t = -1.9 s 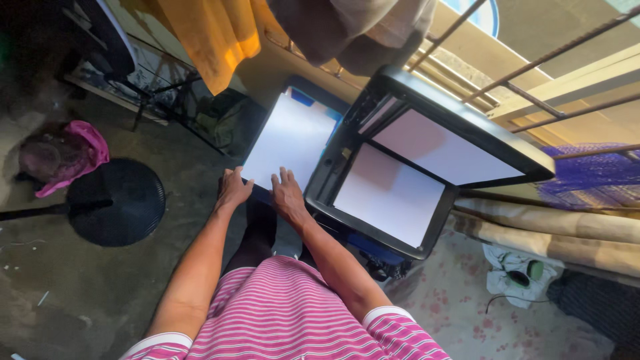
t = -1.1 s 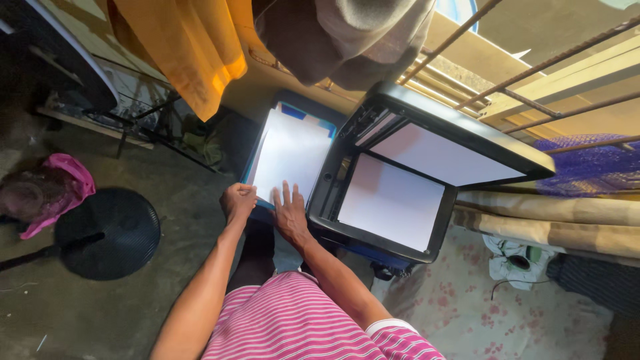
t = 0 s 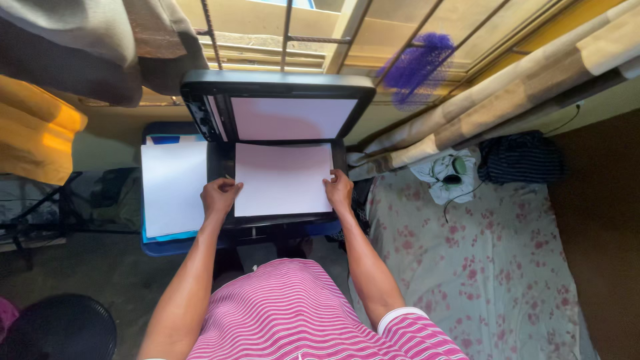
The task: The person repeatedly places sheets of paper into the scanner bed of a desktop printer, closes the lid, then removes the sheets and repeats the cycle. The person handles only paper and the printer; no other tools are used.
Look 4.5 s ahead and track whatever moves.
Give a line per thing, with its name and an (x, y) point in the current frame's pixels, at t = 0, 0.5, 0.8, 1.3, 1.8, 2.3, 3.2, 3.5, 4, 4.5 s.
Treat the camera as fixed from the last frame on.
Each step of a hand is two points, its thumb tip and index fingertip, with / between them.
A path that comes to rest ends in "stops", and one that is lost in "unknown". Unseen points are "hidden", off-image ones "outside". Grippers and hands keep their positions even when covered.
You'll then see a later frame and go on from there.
left hand: (242, 186)/(234, 185) (250, 186)/(242, 175) (289, 208)/(284, 179) (298, 210)/(295, 188) (298, 209)/(295, 189) (299, 208)/(297, 188) (297, 210)/(294, 190) (281, 191)/(266, 171) (273, 191)/(259, 171) (271, 194)/(259, 175)
right hand: (324, 181)/(332, 172) (330, 175)/(337, 160) (314, 162)/(319, 141) (312, 161)/(313, 141) (316, 161)/(312, 143) (313, 204)/(316, 180) (313, 208)/(318, 190) (309, 188)/(312, 166) stops

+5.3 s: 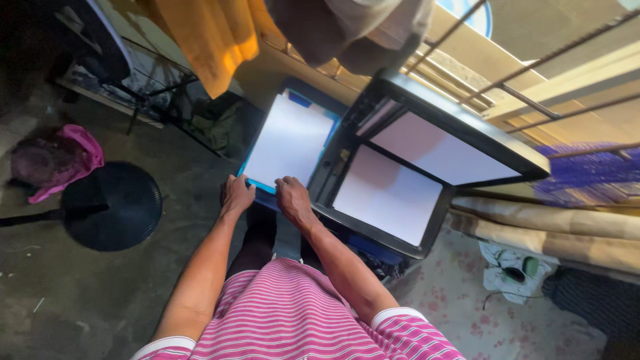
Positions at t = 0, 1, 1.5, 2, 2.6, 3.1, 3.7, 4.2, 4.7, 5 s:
blank white paper sheet: (288, 143) (288, 143) (280, 143) (328, 190) (382, 194) (382, 194) (382, 194) (381, 193) (388, 194) (387, 195)
left hand: (254, 186)/(244, 177) (248, 169)/(235, 166) (223, 164)/(234, 167) (293, 182)/(291, 182) (365, 181)/(358, 179) (365, 180)/(364, 172) (371, 186)/(368, 168) (380, 226)/(383, 190) (371, 227)/(377, 197) (371, 225)/(377, 197)
right hand: (278, 187)/(277, 183) (277, 187)/(280, 178) (270, 177)/(269, 176) (383, 206)/(384, 210) (440, 223)/(443, 224) (438, 226)/(451, 217) (437, 227)/(448, 218) (419, 211)/(435, 198) (377, 189)/(391, 162) (380, 190)/(393, 159)

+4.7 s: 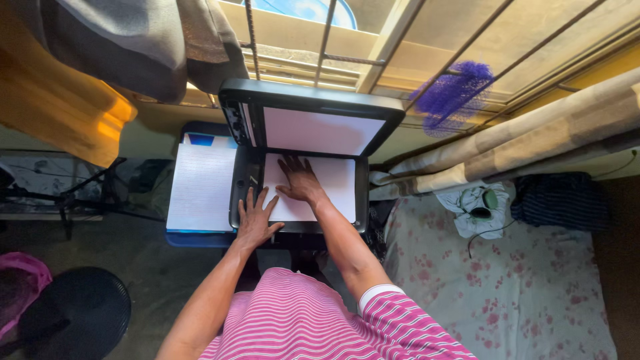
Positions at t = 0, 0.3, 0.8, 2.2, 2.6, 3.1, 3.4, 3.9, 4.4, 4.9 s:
lined paper sheet: (203, 187) (203, 187) (203, 187) (203, 187) (203, 187) (203, 187) (187, 183) (167, 207) (122, 221) (169, 242)
left hand: (282, 226)/(277, 196) (282, 224)/(277, 197) (284, 224)/(276, 196) (283, 223)/(269, 193) (279, 217)/(262, 189) (187, 230)/(172, 228) (169, 222)/(166, 229) (144, 236)/(141, 240) (86, 231)/(87, 226) (136, 239)/(132, 239)
right hand: (278, 189)/(280, 160) (281, 189)/(279, 157) (326, 180)/(337, 159) (340, 199)/(352, 181) (323, 198)/(333, 176) (191, 233)/(183, 219) (189, 245)/(186, 215) (177, 233)/(179, 207) (173, 194)/(201, 170) (220, 211)/(223, 203)

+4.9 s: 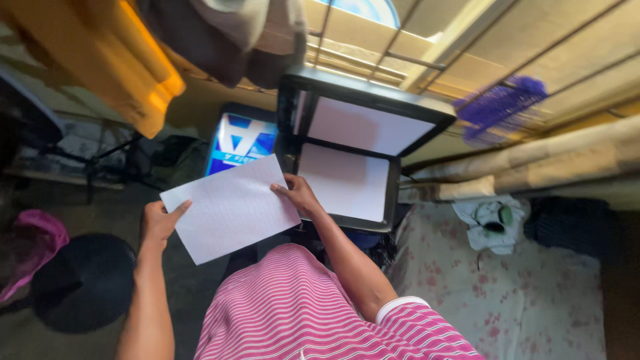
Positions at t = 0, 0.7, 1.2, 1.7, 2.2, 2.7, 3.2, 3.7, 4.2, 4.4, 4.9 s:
lined paper sheet: (231, 208) (366, 184) (380, 173) (391, 172) (478, 209) stops
black printer scanner lid: (364, 118) (364, 118) (364, 118) (364, 118) (364, 118) (365, 117) (357, 154) (344, 175) stops
left hand: (190, 204)/(184, 204) (303, 163)/(303, 144) (302, 162)/(304, 138) (304, 161)/(301, 146) (274, 105)/(260, 97) (302, 85)/(287, 74) (297, 149)/(288, 145) (291, 186)/(271, 179) (299, 197)/(271, 179) (298, 196)/(272, 179) (295, 203)/(264, 182)
right hand: (272, 187)/(273, 181) (382, 185)/(388, 175) (383, 184)/(388, 170) (383, 182)/(390, 171) (423, 150)/(438, 146) (459, 120)/(444, 120) (439, 181)/(437, 175) (406, 211)/(413, 200) (402, 212)/(411, 201) (402, 214)/(410, 203) (396, 215)/(413, 211)

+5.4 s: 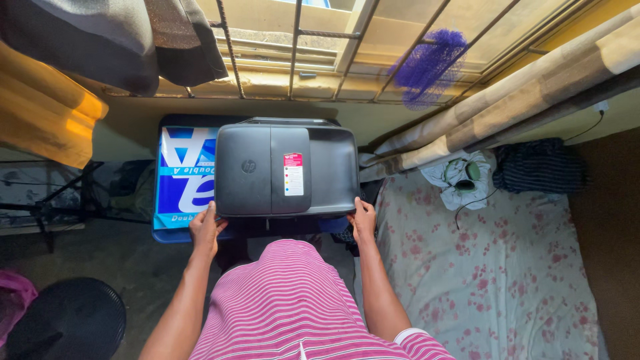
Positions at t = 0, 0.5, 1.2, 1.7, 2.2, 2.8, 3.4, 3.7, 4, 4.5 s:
lined paper sheet: (282, 190) (282, 190) (282, 190) (282, 190) (282, 190) (296, 180) (206, 219) (143, 213) (101, 229) (62, 200)
black printer scanner lid: (287, 170) (288, 161) (285, 110) (284, 105) (290, 106) stops
left hand: (212, 203)/(218, 206) (198, 185)/(203, 194) (191, 104)/(187, 92) (202, 107)/(196, 96) (266, 191)/(240, 175) (252, 188)/(247, 191) (186, 201)/(185, 194) (131, 213)/(125, 207) (146, 251)/(129, 238) (105, 231)/(106, 229)
right hand: (358, 196)/(357, 199) (379, 176)/(365, 181) (376, 119)/(381, 111) (362, 113)/(379, 101) (309, 203)/(317, 180) (302, 204)/(311, 185) (275, 187)/(297, 150) (250, 184)/(254, 172) (226, 178)/(226, 171) (177, 172)/(185, 156)

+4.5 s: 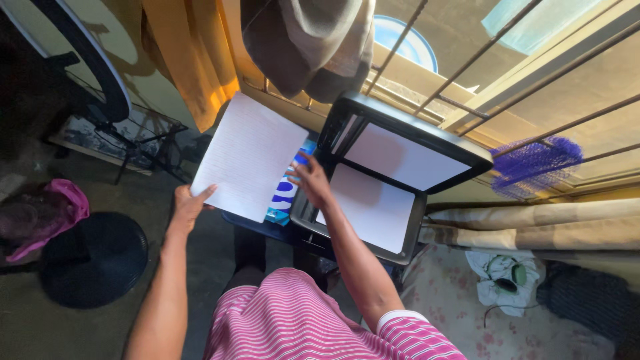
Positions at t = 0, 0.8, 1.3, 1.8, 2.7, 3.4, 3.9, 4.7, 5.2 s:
blank white paper sheet: (367, 207) (367, 207) (367, 207) (367, 207) (355, 204) (331, 199) (267, 182) (271, 172) (275, 173)
lined paper sheet: (248, 158) (263, 159) (265, 154) (269, 157) (287, 165) (287, 165) hidden hidden hidden
left hand: (215, 188)/(213, 186) (240, 184)/(236, 190) (242, 191)/(228, 173) (238, 189)/(245, 167) (335, 231)/(343, 215) (304, 185)/(289, 173) (239, 190)/(238, 183) (243, 158)/(244, 150) (250, 168)/(247, 151)
right hand: (295, 165)/(300, 153) (256, 215)/(262, 193) (265, 203)/(274, 187) (265, 203)/(274, 186) (357, 239)/(370, 221) (353, 220)/(354, 218) (298, 182)/(300, 179) (264, 185)/(279, 170) (272, 189)/(282, 173)

